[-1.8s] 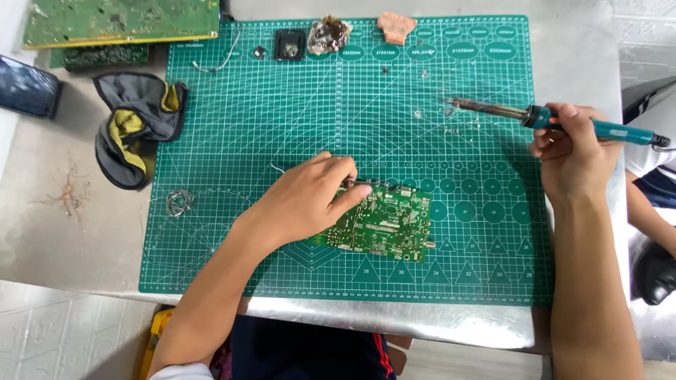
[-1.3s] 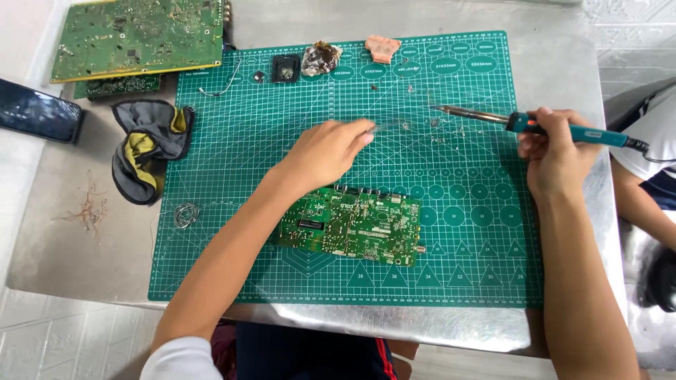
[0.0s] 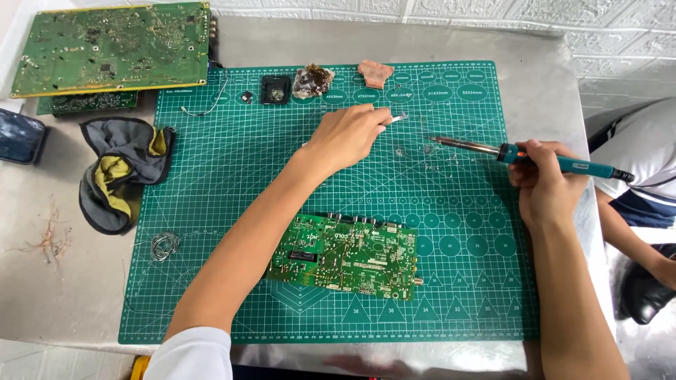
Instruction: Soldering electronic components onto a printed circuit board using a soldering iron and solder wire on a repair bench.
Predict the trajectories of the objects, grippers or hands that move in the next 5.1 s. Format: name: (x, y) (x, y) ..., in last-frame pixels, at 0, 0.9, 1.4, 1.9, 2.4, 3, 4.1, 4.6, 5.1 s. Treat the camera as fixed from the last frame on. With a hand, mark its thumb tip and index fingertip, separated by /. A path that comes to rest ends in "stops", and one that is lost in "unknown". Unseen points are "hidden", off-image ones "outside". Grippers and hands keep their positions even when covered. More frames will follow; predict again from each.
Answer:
teal-handled soldering iron: (522, 155) (522, 152) (523, 151) (522, 152) (521, 152) (521, 152) (559, 154) stops
metal tweezers: (355, 131) (356, 128) (355, 131) (354, 131) (365, 140) (367, 136) (389, 121) (378, 106) (390, 137)
left hand: (378, 128)/(382, 128) (380, 124)/(376, 125) (372, 129)/(375, 128) (376, 128)/(379, 126) (387, 139)/(387, 141) (389, 138)/(389, 138) (413, 130)/(412, 134) (390, 112)/(400, 112) (404, 140)/(407, 152)
right hand: (532, 141)/(525, 153) (534, 138)/(527, 150) (538, 138)/(530, 150) (534, 139)/(533, 155) (534, 139)/(531, 157) (534, 140)/(530, 157) (579, 148)/(566, 156) (573, 143)/(560, 152) (574, 143)/(561, 152)

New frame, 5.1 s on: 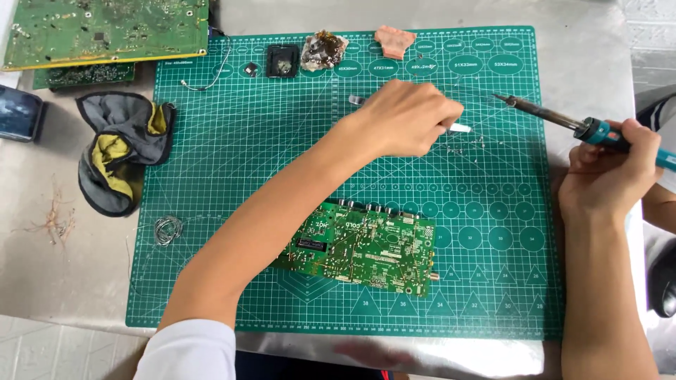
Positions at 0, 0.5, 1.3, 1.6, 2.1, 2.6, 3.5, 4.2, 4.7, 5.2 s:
teal-handled soldering iron: (604, 134) (570, 137) (572, 139) (570, 138) (572, 140) (572, 138) (581, 137) (585, 136) (584, 136) (566, 136)
metal tweezers: (410, 115) (372, 120) (384, 140) (381, 137) (388, 141) (381, 121) (385, 117) (398, 107) (403, 109) (386, 111)
left hand: (425, 119)/(429, 132) (398, 117)/(395, 124) (407, 142)/(406, 138) (405, 140)/(408, 133) (410, 158)/(412, 151) (389, 143)/(400, 148) (387, 142)/(408, 139) (401, 125)/(419, 129) (403, 127)/(422, 133) (391, 121)/(409, 108)
right hand: (629, 124)/(611, 135) (592, 126)/(588, 144) (592, 124)/(591, 148) (593, 123)/(591, 149) (591, 125)/(591, 148) (591, 123)/(588, 148) (603, 125)/(597, 144) (606, 123)/(595, 139) (605, 124)/(594, 139) (584, 121)/(576, 141)

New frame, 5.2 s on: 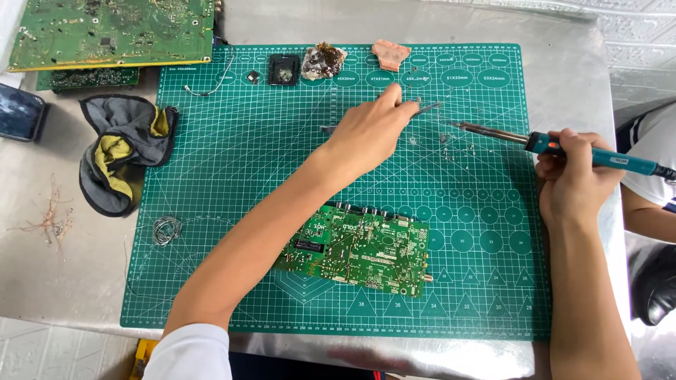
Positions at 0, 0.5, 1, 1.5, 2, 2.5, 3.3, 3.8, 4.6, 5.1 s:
teal-handled soldering iron: (550, 145) (547, 143) (538, 140) (536, 138) (541, 139) (544, 138) (553, 140) (552, 141) (571, 145) (570, 151)
metal tweezers: (382, 118) (380, 121) (381, 124) (383, 123) (385, 123) (386, 125) (387, 131) (393, 137) stops
left hand: (387, 128)/(404, 116) (391, 125)/(409, 119) (404, 122)/(416, 104) (402, 121)/(419, 104) (406, 122)/(421, 106) (407, 123)/(423, 114) (415, 134)/(429, 124) (421, 141)/(434, 135) (401, 133)/(434, 121) (401, 137)/(435, 125)
right hand: (567, 131)/(560, 150) (562, 129)/(555, 148) (554, 126)/(544, 136) (551, 125)/(544, 132) (556, 123)/(546, 132) (560, 124)/(551, 133) (569, 126)/(560, 142) (569, 127)/(558, 140) (589, 132)/(581, 152) (589, 138)/(587, 161)

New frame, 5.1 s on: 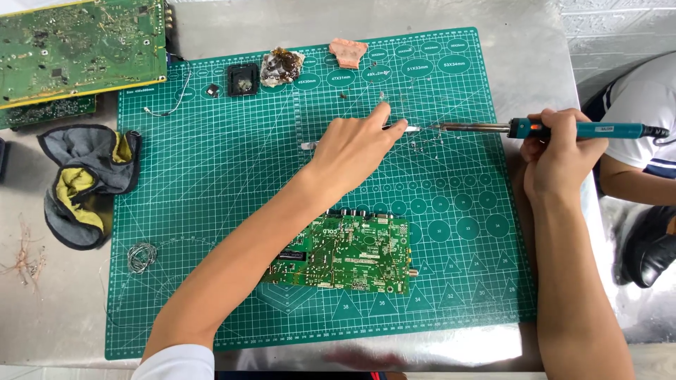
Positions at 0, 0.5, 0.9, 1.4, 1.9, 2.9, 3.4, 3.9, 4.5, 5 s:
left hand: (367, 135)/(400, 118) (364, 135)/(397, 114) (364, 137)/(400, 118) (377, 138)/(405, 126) (375, 138)/(399, 125) (356, 139)/(394, 111) (363, 140)/(399, 121) (363, 145)/(406, 124) (358, 146)/(407, 121) (356, 143)/(407, 119)
right hand: (550, 114)/(551, 138) (541, 114)/(537, 132) (553, 112)/(554, 137) (553, 113)/(556, 137) (552, 114)/(557, 136) (552, 113)/(551, 135) (553, 112)/(555, 135) (556, 112)/(561, 137) stops

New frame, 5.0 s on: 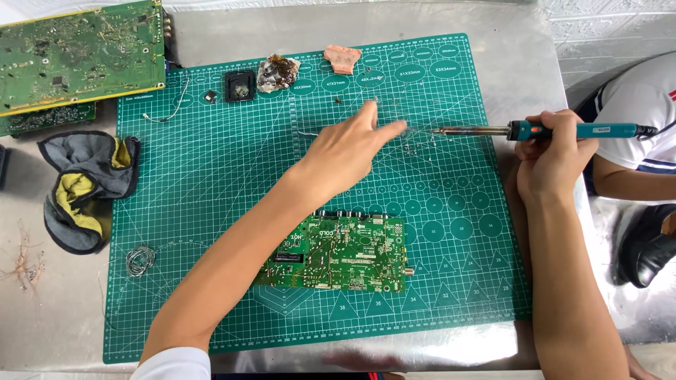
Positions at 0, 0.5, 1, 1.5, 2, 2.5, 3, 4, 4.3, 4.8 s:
teal-handled soldering iron: (532, 131) (530, 130) (509, 115) (506, 115) (514, 114) (515, 115) (518, 115) (543, 116) (541, 120) (548, 121)
metal tweezers: (358, 131) (350, 124) (343, 117) (346, 112) (367, 93) (366, 90) (364, 87) (369, 88) (374, 105) (374, 120)
left hand: (351, 146)/(400, 122) (347, 138)/(383, 101) (342, 131)/(369, 94) (349, 125)/(376, 91) (366, 99)/(398, 73) (383, 88)/(397, 79) (385, 87)/(397, 80) (398, 97)/(409, 86) (395, 114)/(408, 111) (391, 124)/(411, 125)
right hand: (547, 116)/(550, 136) (544, 114)/(547, 138) (519, 106)/(510, 102) (516, 106)/(508, 104) (526, 105)/(515, 104) (527, 107)/(517, 104) (530, 106)/(519, 106) (558, 113)/(543, 114) (560, 115)/(549, 119) (566, 114)/(549, 117)

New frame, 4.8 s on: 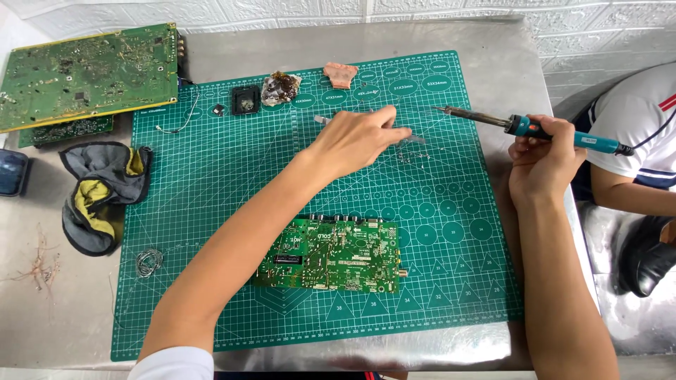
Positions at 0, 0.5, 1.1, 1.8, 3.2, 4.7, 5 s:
teal-handled soldering iron: (530, 128) (540, 128) (541, 128) (537, 129) (525, 140) stops
metal tweezers: (370, 129) (384, 137) (379, 132) (353, 145) (363, 154) stops
left hand: (385, 133)/(404, 133) (403, 150)/(418, 150) (400, 147)/(415, 143) (371, 149)/(388, 135) (377, 160)/(393, 150) stops
right hand: (547, 121)/(532, 125) (558, 121)/(544, 124) (559, 121)/(543, 124) (552, 121)/(538, 125) (547, 126)/(545, 139) (535, 124)/(532, 145) (537, 124)/(533, 146)

